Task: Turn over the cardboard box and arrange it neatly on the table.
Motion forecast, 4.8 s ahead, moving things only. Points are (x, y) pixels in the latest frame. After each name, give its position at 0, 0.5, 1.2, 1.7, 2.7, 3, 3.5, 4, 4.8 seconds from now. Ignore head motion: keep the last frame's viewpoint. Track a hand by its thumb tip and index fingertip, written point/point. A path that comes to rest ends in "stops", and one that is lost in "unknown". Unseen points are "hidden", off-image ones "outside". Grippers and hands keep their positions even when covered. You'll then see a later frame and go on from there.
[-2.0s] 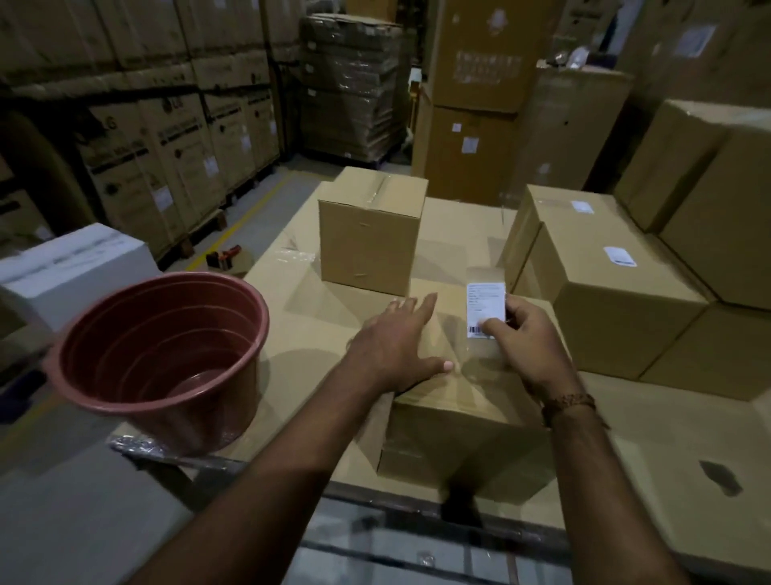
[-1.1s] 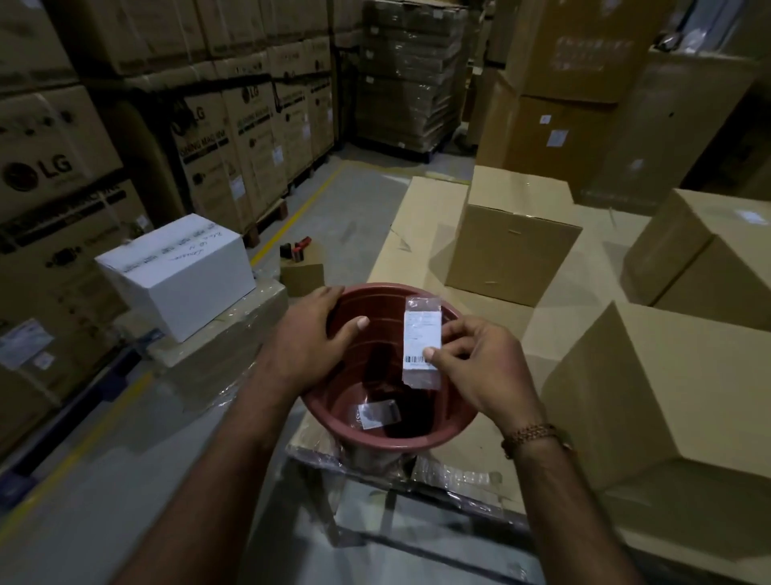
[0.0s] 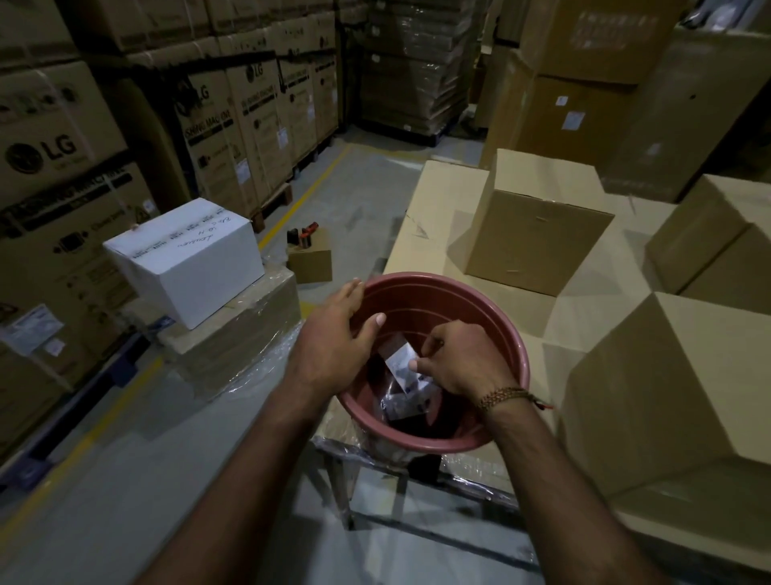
brown taped cardboard box: (681, 416) (681, 416) (681, 416) (738, 418) (702, 421) (644, 404) (572, 346) (528, 307) (519, 291)
white barcode label with tape: (402, 364) (403, 396) stops
left hand: (378, 311)/(360, 273) (388, 302)/(368, 273) (628, 364)/(597, 318) (729, 418)/(686, 370) (770, 396)/(691, 357) (730, 380)/(670, 336) (616, 305)/(581, 304) (558, 275)/(521, 240) (534, 254)/(504, 221)
right hand: (412, 364)/(426, 358) (457, 334)/(470, 331) (738, 373)/(741, 367) (726, 423)/outside outside outside (735, 345)/(729, 310) (652, 291)/(654, 263) (627, 269)/(629, 244)

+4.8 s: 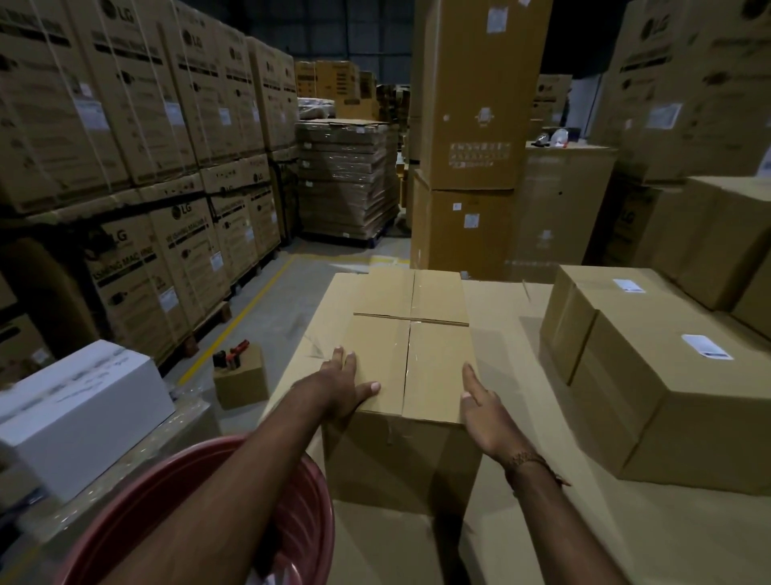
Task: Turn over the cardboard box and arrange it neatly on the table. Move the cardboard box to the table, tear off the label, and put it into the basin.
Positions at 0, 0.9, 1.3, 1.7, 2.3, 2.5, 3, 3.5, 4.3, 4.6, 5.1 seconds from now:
brown taped cardboard box: (404, 410) (405, 409) (386, 407) stops
brown taped cardboard box: (757, 296) (757, 296) (757, 296) (757, 296) (757, 296) (757, 296) (757, 296) outside outside outside outside
left hand: (375, 386)/(350, 350) (377, 383)/(350, 349) (429, 322)/(407, 294) (625, 345)/(594, 313) outside outside outside outside outside outside outside
right hand: (466, 389)/(468, 360) (466, 381)/(479, 356) (536, 379)/(534, 372) (720, 374)/(698, 362) outside outside outside outside outside outside outside

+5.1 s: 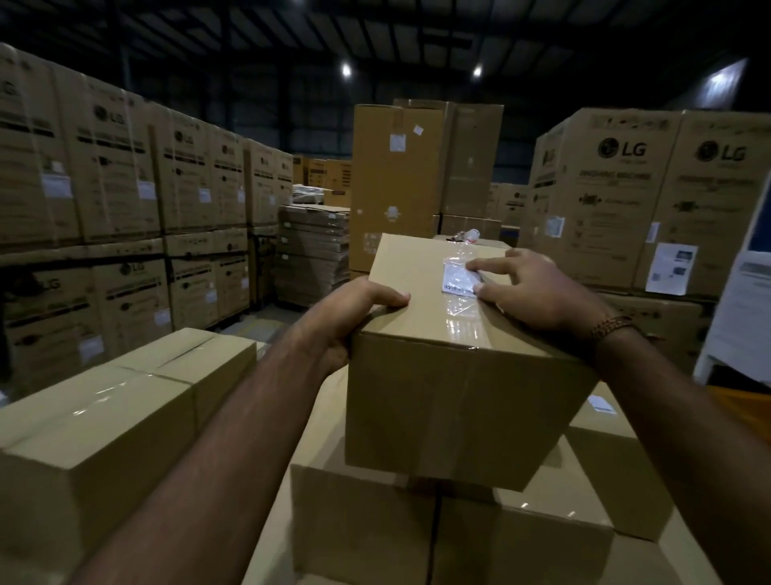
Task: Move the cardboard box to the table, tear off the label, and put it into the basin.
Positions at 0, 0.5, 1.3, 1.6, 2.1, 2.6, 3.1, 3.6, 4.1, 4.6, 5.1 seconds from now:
brown taped cardboard box: (464, 359) (254, 455) outside outside outside stops
white barcode label with tape: (461, 280) (209, 359) outside outside outside outside outside outside outside outside outside
left hand: (410, 301)/(402, 295) (89, 378)/(126, 363) outside outside outside/(104, 532) outside/(126, 534) outside/(98, 508) outside/(103, 507) stops
right hand: (474, 283)/(465, 260) (214, 367)/(233, 327) outside/(100, 557) outside/(124, 553) outside/(134, 551) outside/(148, 533) (104, 576)/(158, 530) (115, 567)/(155, 539) (156, 539)/(150, 546) (155, 536)/(148, 544) outside/(171, 494)

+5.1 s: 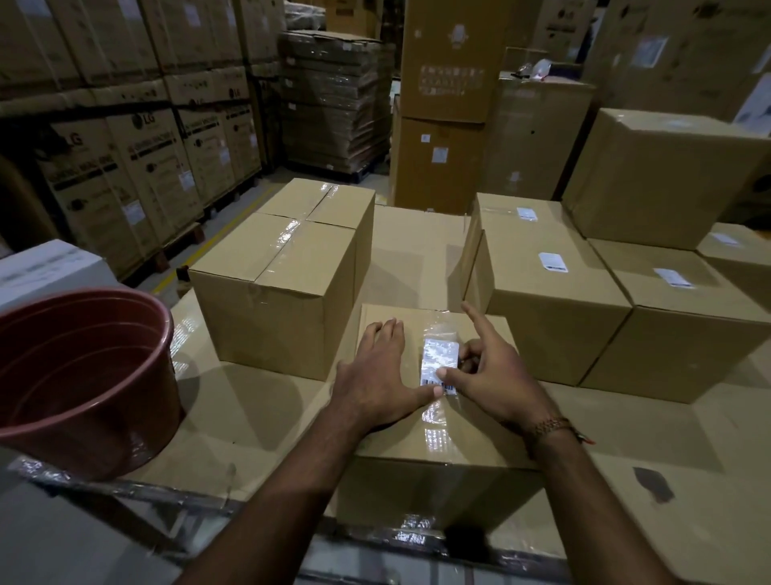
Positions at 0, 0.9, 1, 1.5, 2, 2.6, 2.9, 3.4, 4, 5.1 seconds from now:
white barcode label with tape: (440, 364) (443, 370) (444, 368) (444, 362) (439, 364) (443, 360) (436, 359) (442, 359) (443, 352) (165, 300)
left hand: (445, 385)/(399, 315) (442, 407)/(395, 318) (442, 408)/(393, 318) (446, 417)/(397, 315) (445, 422)/(396, 316) (445, 422)/(398, 317) (447, 421)/(402, 318) (442, 425)/(413, 328) (439, 431)/(408, 334) (17, 305)/(11, 273)
right hand: (440, 373)/(466, 302) (439, 391)/(444, 377) (439, 390)/(443, 378) (442, 384)/(436, 369) (435, 396)/(437, 378) (437, 395)/(434, 379) (441, 387)/(444, 388) (446, 378)/(444, 384) (449, 374)/(447, 381) (119, 320)/(124, 324)

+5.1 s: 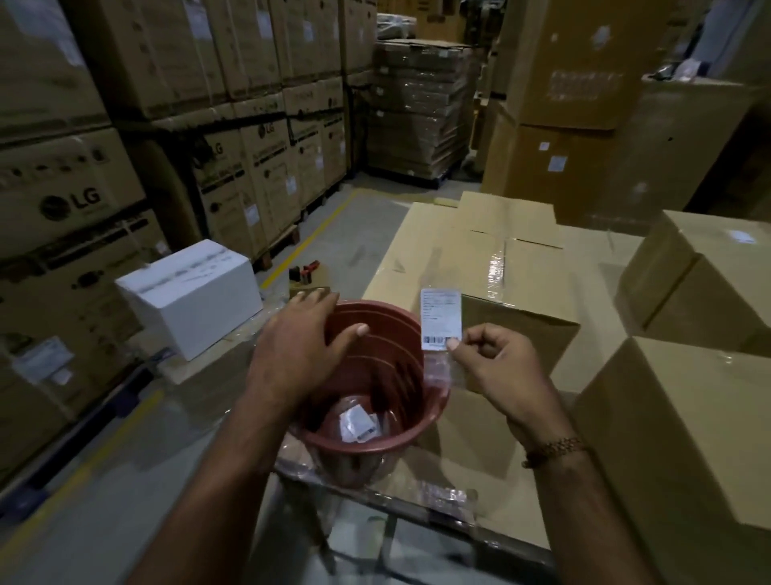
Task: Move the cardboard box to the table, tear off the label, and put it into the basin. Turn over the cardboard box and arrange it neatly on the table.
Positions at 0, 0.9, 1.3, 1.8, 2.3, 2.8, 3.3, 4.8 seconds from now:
brown taped cardboard box: (681, 446) (681, 446) (681, 446) (681, 446) (681, 446) (681, 446) (685, 458) (664, 448)
white barcode label with tape: (441, 320) (365, 377) (345, 421) stops
left hand: (366, 323)/(336, 289) (324, 336)/(303, 302) (323, 336)/(307, 304) (380, 322)/(371, 289) (593, 382)/(569, 337) (762, 471)/(699, 403) outside/(708, 421) (705, 433)/(660, 382)
right hand: (449, 344)/(455, 349) (356, 381)/(365, 374) (371, 362)/(387, 360) (434, 357)/(436, 357) (695, 408)/(686, 404) outside outside outside

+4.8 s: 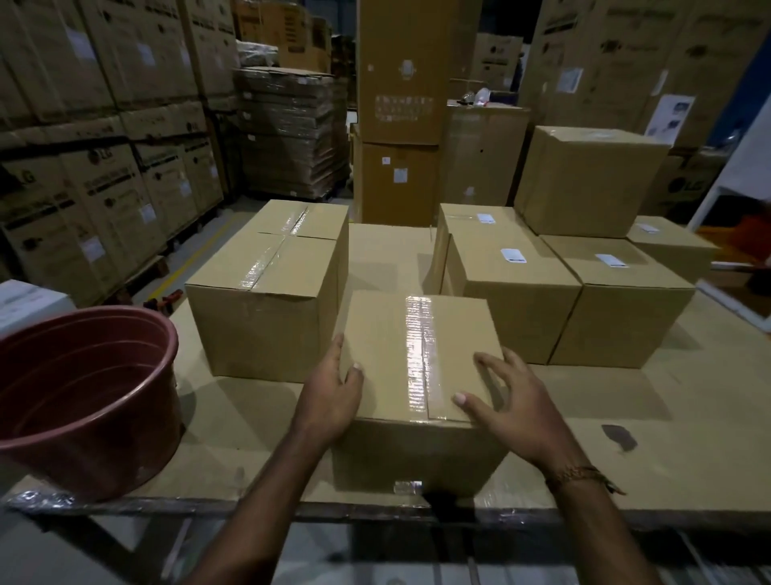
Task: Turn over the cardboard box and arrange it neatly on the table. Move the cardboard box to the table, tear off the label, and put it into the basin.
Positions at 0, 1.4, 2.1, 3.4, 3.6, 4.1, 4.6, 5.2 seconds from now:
brown taped cardboard box: (419, 392) (394, 311) (393, 270) (386, 255) stops
left hand: (356, 360)/(337, 328) (326, 255)/(320, 237) (335, 234)/(333, 223) (334, 237)/(333, 231) (334, 237)/(333, 227) (354, 215)/(353, 199) (411, 264)/(411, 248) (574, 259)/(559, 239)
right hand: (457, 397)/(479, 350) (400, 290)/(429, 273) (399, 254)/(421, 241) (393, 241)/(412, 228) (391, 236)/(414, 222) (394, 241)/(399, 237) (468, 293)/(469, 286) (650, 277)/(645, 264)

